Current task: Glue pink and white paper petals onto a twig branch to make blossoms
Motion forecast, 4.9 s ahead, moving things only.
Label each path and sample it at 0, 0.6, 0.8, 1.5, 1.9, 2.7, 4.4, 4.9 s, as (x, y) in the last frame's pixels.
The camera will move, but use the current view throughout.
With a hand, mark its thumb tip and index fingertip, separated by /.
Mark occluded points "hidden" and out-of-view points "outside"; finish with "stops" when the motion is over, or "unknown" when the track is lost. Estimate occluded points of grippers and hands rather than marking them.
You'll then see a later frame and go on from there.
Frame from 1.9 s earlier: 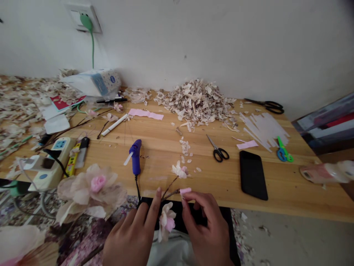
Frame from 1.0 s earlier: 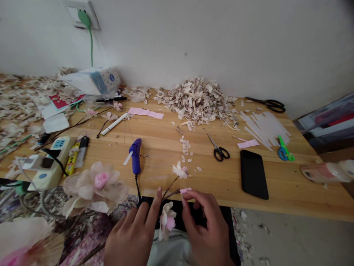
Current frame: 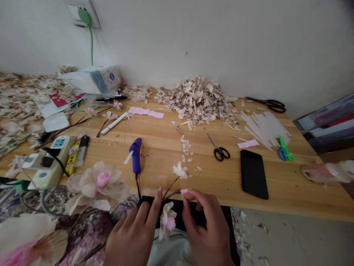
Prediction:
twig branch with paper blossoms: (164, 199) (165, 199) (164, 198) (163, 198) (164, 199) (164, 199) (159, 241) (119, 214)
right hand: (190, 202)/(187, 193) (191, 202)/(188, 193) (190, 202)/(188, 192) (189, 203)/(187, 193) (188, 201)/(188, 192) (189, 202)/(188, 192) (176, 239)/(176, 245) unknown

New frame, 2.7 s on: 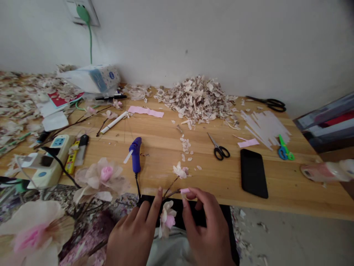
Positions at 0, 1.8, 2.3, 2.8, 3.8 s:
twig branch with paper blossoms: (164, 198) (159, 240) (119, 213) (92, 196) (112, 188)
blue hot glue gun: (136, 153) (136, 153) (136, 153) (135, 154) (196, 205)
right hand: (189, 201)/(188, 191) (176, 238)/(176, 244) unknown

